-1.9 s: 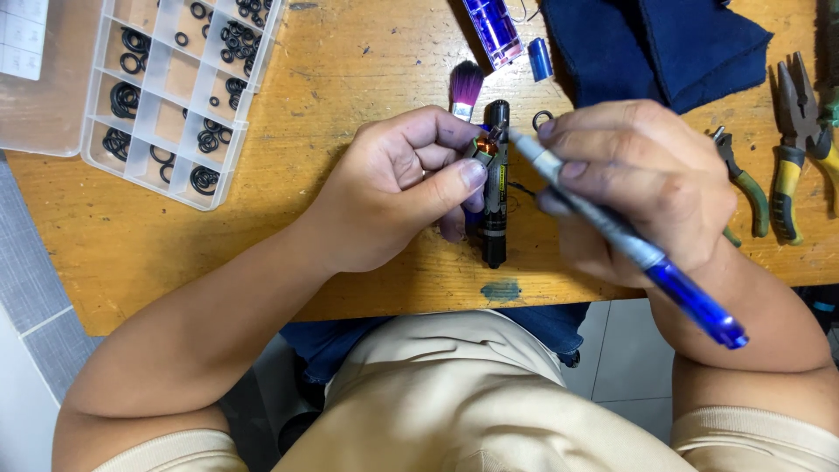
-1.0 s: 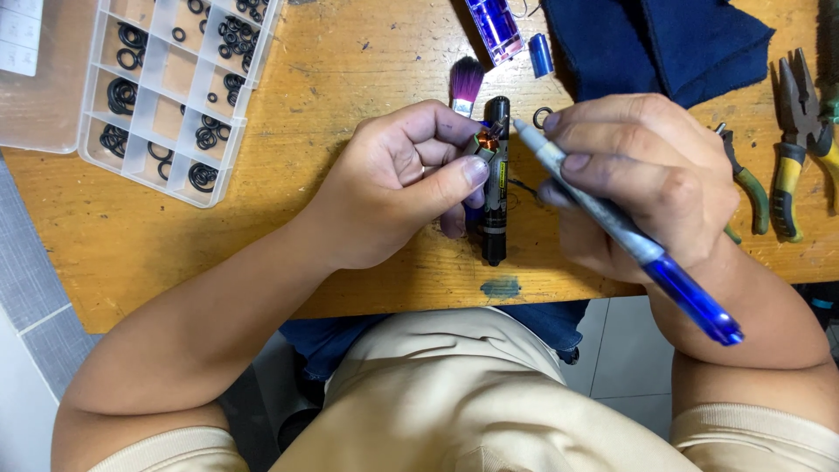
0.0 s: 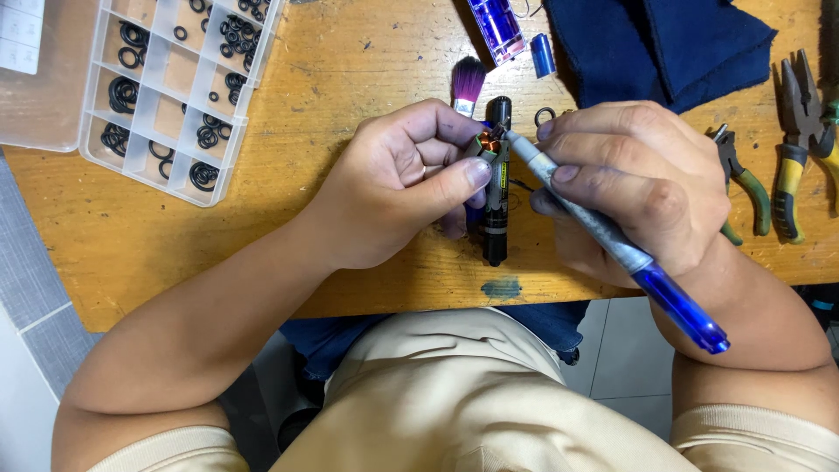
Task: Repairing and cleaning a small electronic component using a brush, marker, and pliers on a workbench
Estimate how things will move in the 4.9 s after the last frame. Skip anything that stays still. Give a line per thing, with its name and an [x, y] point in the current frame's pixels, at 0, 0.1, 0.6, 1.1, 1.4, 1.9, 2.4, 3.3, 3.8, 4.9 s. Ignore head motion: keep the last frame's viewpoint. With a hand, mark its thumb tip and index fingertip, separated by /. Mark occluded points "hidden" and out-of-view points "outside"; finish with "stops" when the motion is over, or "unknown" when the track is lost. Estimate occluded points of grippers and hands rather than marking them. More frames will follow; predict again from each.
silver and blue pen: [613, 240] [614, 240] [610, 241] [615, 241] [609, 242] [613, 241] [613, 242] [671, 214] [676, 216] [626, 243]
left hand: [482, 174]/[484, 149] [481, 174]/[484, 148] [482, 172]/[483, 149] [482, 172]/[483, 152] [483, 171]/[482, 150] [483, 171]/[481, 151] [481, 173]/[483, 150] [475, 162]/[486, 116] [483, 180]/[475, 146] [488, 184]/[475, 150]
right hand: [555, 207]/[570, 178] [558, 205]/[572, 180] [550, 218]/[568, 181] [555, 213]/[571, 181] [549, 203]/[565, 182] [556, 202]/[572, 178] [554, 211]/[568, 181] [584, 173]/[599, 149] [585, 196]/[609, 157] [553, 186]/[572, 178]

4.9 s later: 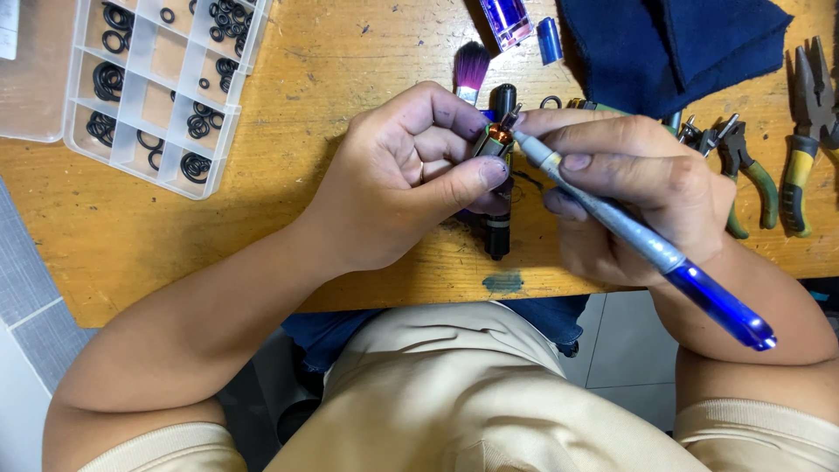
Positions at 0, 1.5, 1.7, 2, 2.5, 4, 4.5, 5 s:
silver and blue pen: [638, 237] [656, 229] [652, 234] [649, 233] [659, 232] [645, 239] [658, 234] [660, 234]
right hand: [561, 176]/[583, 168] [570, 176]/[585, 151] [565, 181]/[581, 161] [564, 166]/[585, 156] [569, 174]/[582, 154] [554, 184]/[574, 167] [568, 173]/[587, 158] [569, 174]/[593, 156]

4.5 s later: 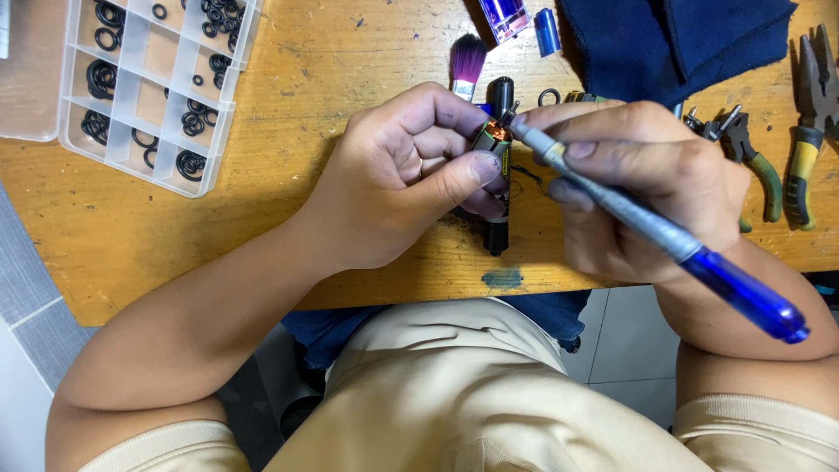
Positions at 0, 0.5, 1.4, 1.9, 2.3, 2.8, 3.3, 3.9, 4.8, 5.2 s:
right hand: [565, 168]/[584, 153] [566, 169]/[590, 151] [558, 175]/[580, 157] [562, 172]/[571, 148] [557, 179]/[575, 160] [579, 186]/[589, 158] [558, 187]/[568, 169] [562, 184]/[572, 162] [567, 182]/[580, 158] [567, 190]/[578, 165]

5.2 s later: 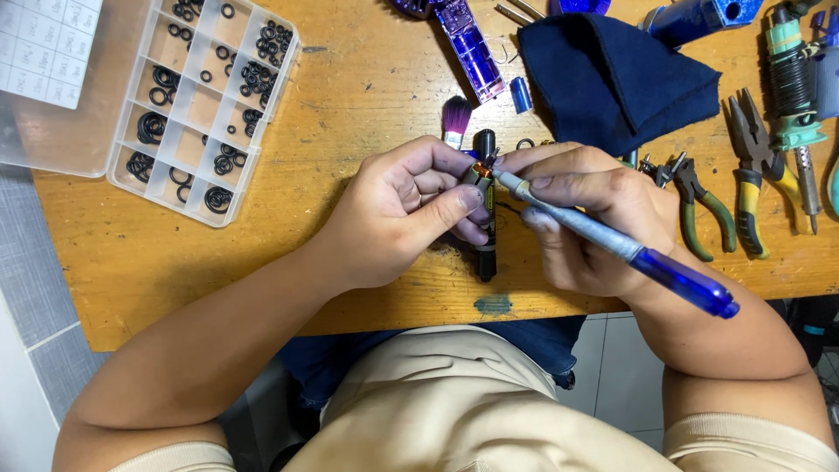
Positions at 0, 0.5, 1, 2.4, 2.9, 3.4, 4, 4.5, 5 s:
silver and blue pen: [612, 241] [617, 242] [610, 243] [591, 465] outside [629, 156] [633, 194] [607, 219] [609, 220]
small motor rotor with copper windings: [477, 178] [473, 178] [456, 182] [457, 145] [458, 145] [462, 147] [466, 167] [471, 170] [476, 173]
left hand: [471, 197]/[469, 185] [467, 199]/[464, 181] [452, 201]/[449, 179] [457, 162]/[459, 146] [455, 161]/[462, 143] [449, 159]/[473, 143] [465, 185]/[473, 162] [471, 192]/[484, 174] [474, 196]/[484, 179]
right hand: [539, 213]/[546, 193] [552, 217]/[544, 190] [566, 225]/[555, 193] outside outside [628, 151]/[567, 87] [561, 183]/[565, 152] [539, 200]/[544, 177] [542, 201]/[550, 175]

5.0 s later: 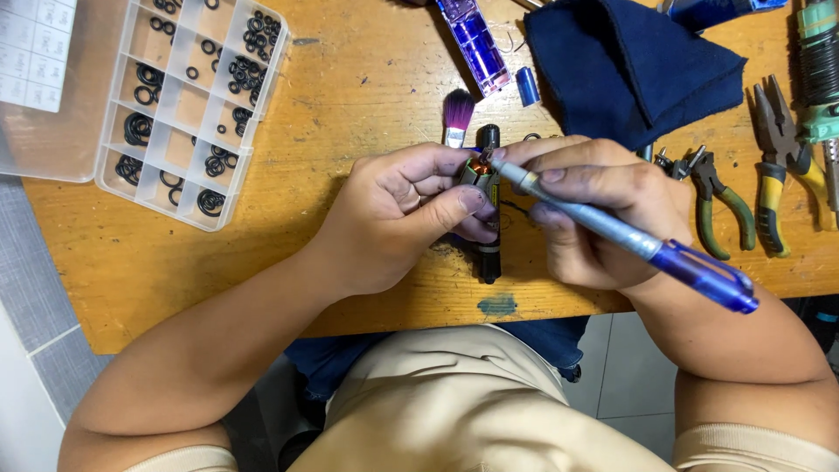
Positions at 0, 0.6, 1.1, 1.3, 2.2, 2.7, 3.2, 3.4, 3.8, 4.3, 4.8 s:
silver and blue pen: [621, 233] [621, 233] [630, 240] [627, 239] [620, 245] [631, 242] stops
left hand: [474, 201]/[485, 181] [474, 201]/[482, 181] [473, 205]/[483, 189] [472, 205]/[483, 193] [472, 202]/[485, 187] [471, 203]/[482, 186] [472, 203]/[486, 187] [472, 202]/[486, 184] [472, 202]/[483, 189] [469, 203]/[484, 198] [468, 200]/[479, 197]

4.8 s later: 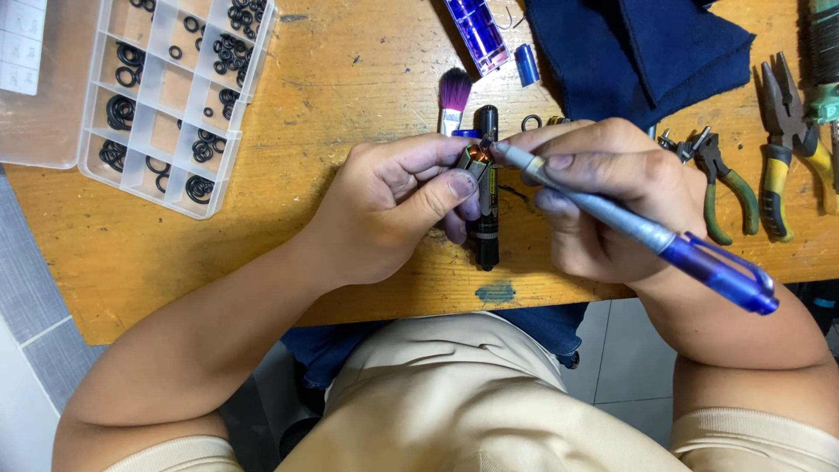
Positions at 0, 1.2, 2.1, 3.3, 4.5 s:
silver and blue pen: [634, 227] [656, 213] [630, 227] [630, 236] [662, 224]
left hand: [466, 183]/[478, 181] [463, 174]/[474, 207] [467, 178]/[475, 206] [471, 182]/[483, 202] [481, 199]/[452, 157]
right hand: [550, 198]/[559, 170] [559, 194]/[567, 160] [546, 199]/[552, 170] [549, 208]/[562, 175] [584, 189]/[614, 160]

